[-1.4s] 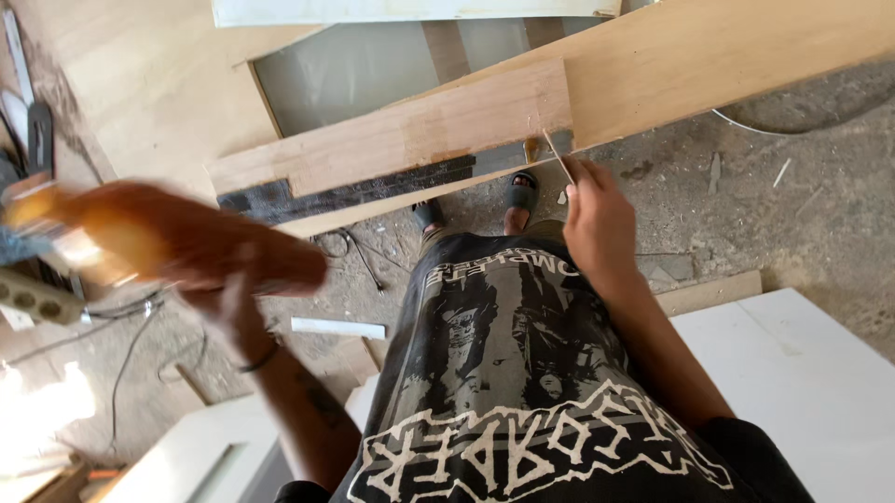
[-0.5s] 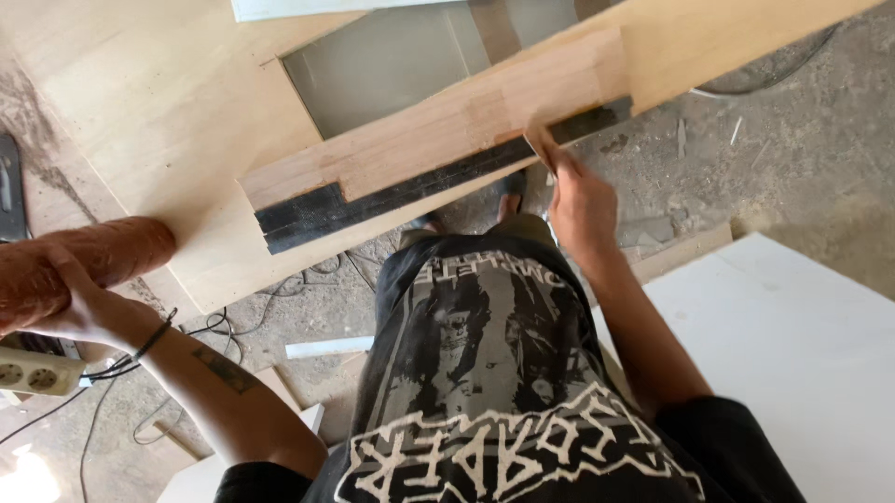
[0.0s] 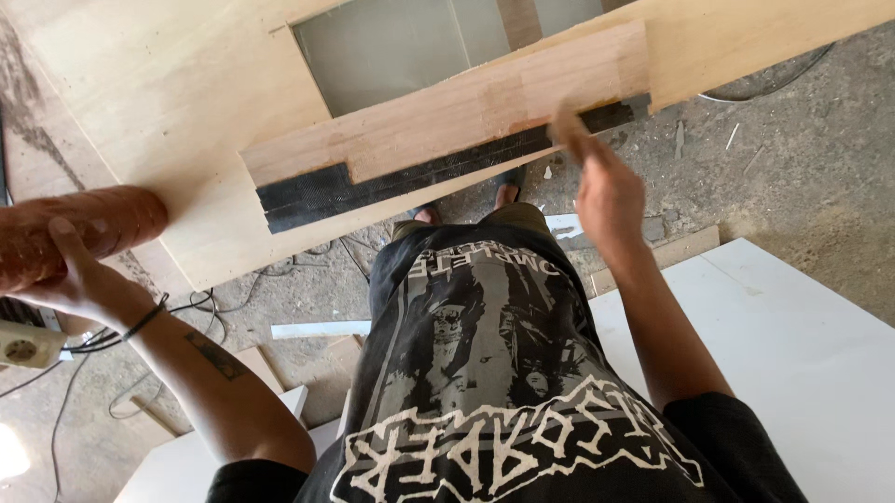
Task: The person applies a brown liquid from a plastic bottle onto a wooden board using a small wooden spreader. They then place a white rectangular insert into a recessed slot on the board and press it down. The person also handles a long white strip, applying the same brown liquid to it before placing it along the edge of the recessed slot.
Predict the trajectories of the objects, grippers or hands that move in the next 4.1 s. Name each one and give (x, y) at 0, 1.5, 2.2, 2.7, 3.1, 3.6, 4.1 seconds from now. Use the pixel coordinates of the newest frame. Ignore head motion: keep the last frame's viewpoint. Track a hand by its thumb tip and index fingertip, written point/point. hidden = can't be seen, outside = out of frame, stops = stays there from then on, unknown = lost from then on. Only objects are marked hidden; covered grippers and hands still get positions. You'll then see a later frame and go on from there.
plastic bottle of brown glue: (63, 235) (400, 342) (396, 333) (390, 330) (308, 326) (186, 310) (156, 359)
square wooden spreader: (566, 126) (641, 76) (642, 97) (654, 110) (608, 138) (657, 91) (446, 144)
left hand: (61, 226)/outside (465, 295)/(396, 321) (465, 288)/(400, 312) (468, 263)/(405, 285) (403, 268)/(318, 274) (278, 298)/(195, 278) (235, 337)/(152, 329)
right hand: (583, 157)/(576, 120) (687, 65)/(658, 95) (675, 72)/(638, 106) (722, 94)/(686, 103) (619, 155)/(601, 125) (670, 116)/(663, 82) (443, 175)/(441, 141)

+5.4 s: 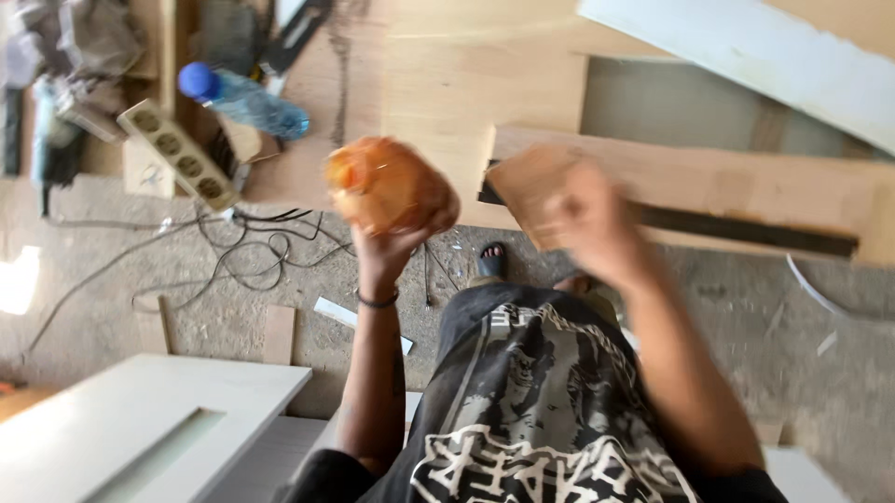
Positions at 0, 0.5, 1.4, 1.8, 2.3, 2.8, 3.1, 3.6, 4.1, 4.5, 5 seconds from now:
plastic bottle of brown glue: (392, 189) (441, 115) (516, 3) (481, 1) stops
square wooden spreader: (538, 196) (459, 147) outside stops
wooden board with black strips: (685, 193) (685, 193) (685, 193) (685, 193) (683, 199) (811, 103) outside outside stops
white rectangular insert: (755, 63) (755, 63) (781, 65) outside outside outside outside outside outside outside outside
left hand: (453, 223)/(412, 172) (453, 194)/(424, 162) (509, 47)/outside (482, 55)/(452, 34) (457, 152)/(444, 173) (518, 117)/(536, 64) outside outside outside (740, 38)/(732, 49) (652, 119)/(614, 116)
right hand: (550, 203)/(556, 200) (462, 114)/(488, 67) (830, 109)/(793, 124) outside (883, 196)/(856, 220) outside outside outside outside outside outside

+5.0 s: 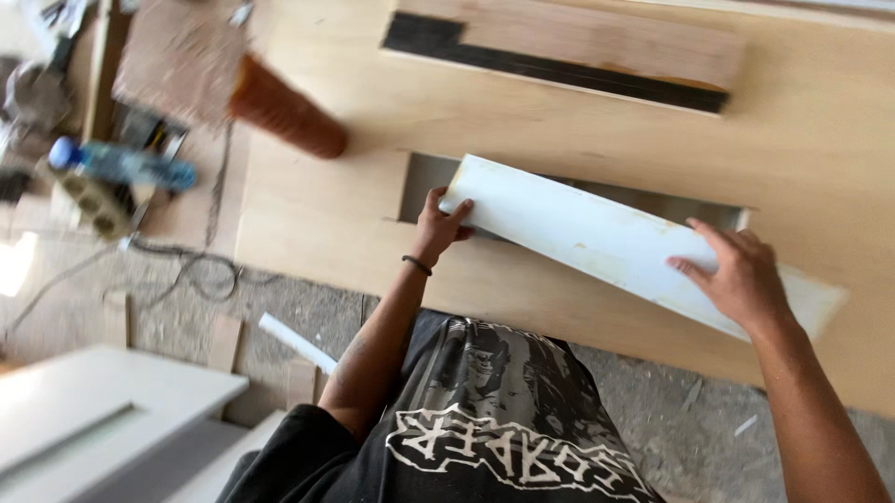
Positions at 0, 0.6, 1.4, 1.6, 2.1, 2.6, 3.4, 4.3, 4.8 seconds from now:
white rectangular insert: (636, 249) (591, 220) (579, 218) (587, 219) (585, 215) (584, 218) (577, 219) (567, 218) (548, 215)
left hand: (469, 201)/(451, 192) (439, 235)/(429, 213) (480, 231)/(436, 183) (476, 232)/(438, 185) (476, 214)/(448, 181) (468, 230)/(448, 187) (506, 223)/(475, 169) (553, 238)/(568, 203) (452, 199)/(439, 161)
right hand: (670, 268)/(689, 221) (608, 214)/(609, 179) (638, 222)/(662, 199) (702, 259)/(752, 256) (698, 234)/(697, 257) (668, 228)/(715, 234) (639, 234)/(709, 231) (559, 231)/(625, 207) (549, 225)/(614, 205)

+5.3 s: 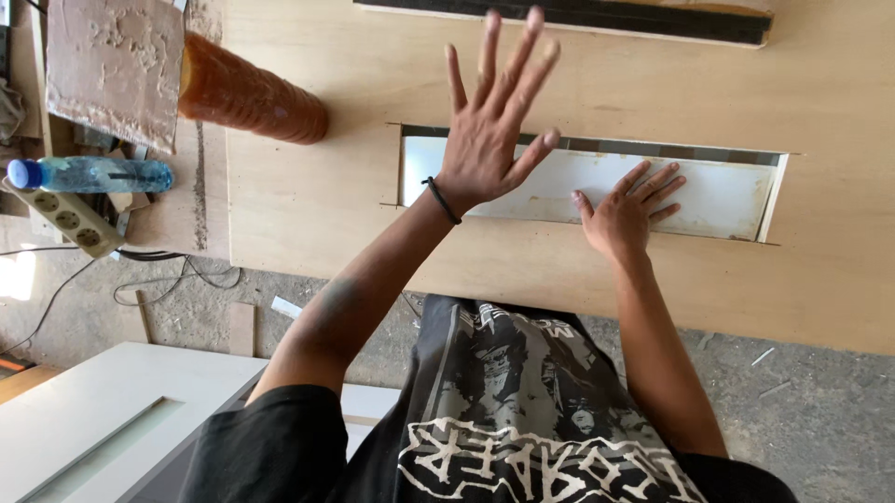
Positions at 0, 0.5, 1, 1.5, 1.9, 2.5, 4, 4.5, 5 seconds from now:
white rectangular insert: (585, 184) (589, 189) (589, 193) (592, 188) (597, 188) (609, 182) (681, 193) (692, 204) (681, 218)
small white offcut: hidden hidden hidden hidden hidden hidden hidden (705, 170) (812, 316)
left hand: (559, 140)/(551, 48) (517, 165)/(517, 119) (533, 175)/(538, 132) (551, 206)/(572, 171) (583, 206)/(615, 183) (616, 210)/(662, 184) (720, 179)/(708, 153) (707, 189)/(698, 152) (706, 202)/(698, 171)
right hand: (573, 192)/(650, 165) (591, 200)/(665, 170) (678, 194)/(751, 197) (601, 186)/(678, 163) (610, 184)/(681, 163) (660, 191)/(715, 189) (818, 235)/(795, 222) (863, 233)/(841, 230) (877, 358)/(836, 388)

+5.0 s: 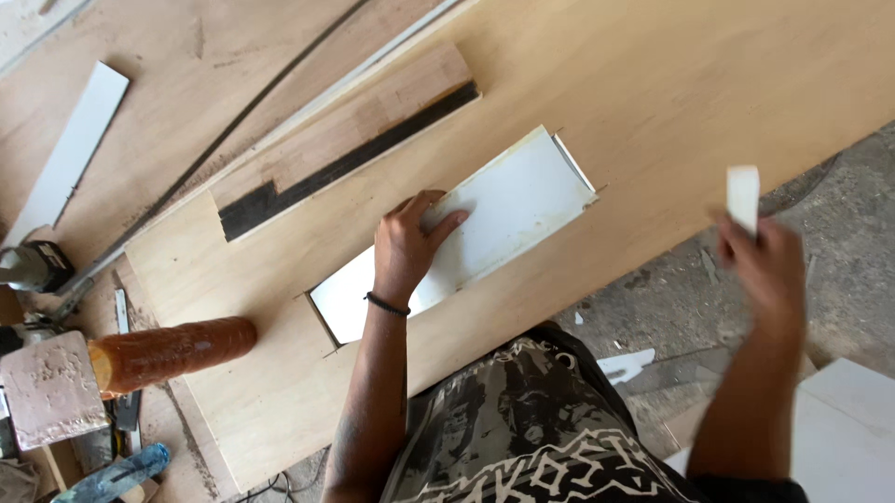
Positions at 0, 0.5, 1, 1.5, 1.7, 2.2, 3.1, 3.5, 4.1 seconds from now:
white rectangular insert: (461, 235) (442, 238) (448, 233) (444, 232) (444, 236) (442, 237) (428, 244) stops
small white offcut: (743, 198) (705, 301) (705, 301) (705, 301) (705, 301) (705, 301) (705, 301) hidden hidden
left hand: (462, 215)/(445, 201) (481, 209)/(478, 174) (476, 244)/(476, 216) (445, 254)/(427, 217) (446, 258)/(428, 226) (421, 291)/(389, 261) (401, 331)/(379, 307) (399, 331)/(378, 309) (386, 323)/(355, 320)
right hand: (712, 215)/(718, 256) (660, 321)/(675, 314) (576, 217)/(578, 214) (527, 188)/(513, 152) (530, 194)/(521, 167) (552, 189)/(528, 171) (487, 270)/(488, 243) (395, 314)/(380, 301) (413, 279)/(401, 249)

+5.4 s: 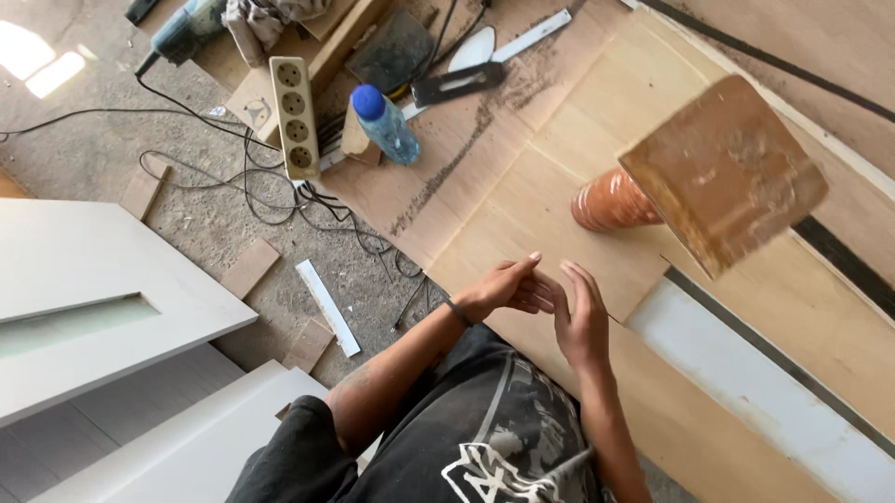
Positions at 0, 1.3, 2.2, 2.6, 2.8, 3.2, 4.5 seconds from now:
long white strip: (520, 42) (539, 30) outside (506, 100) (523, 143) (598, 335) (589, 483)
left hand: (541, 252)/(555, 287) (526, 52)/(529, 22) outside unknown
right hand: (555, 288)/(562, 268) (568, 299)/(569, 299) (577, 300)/(576, 299) (578, 303)/(579, 301) (575, 303)/(577, 303) (585, 377)/(559, 359) outside

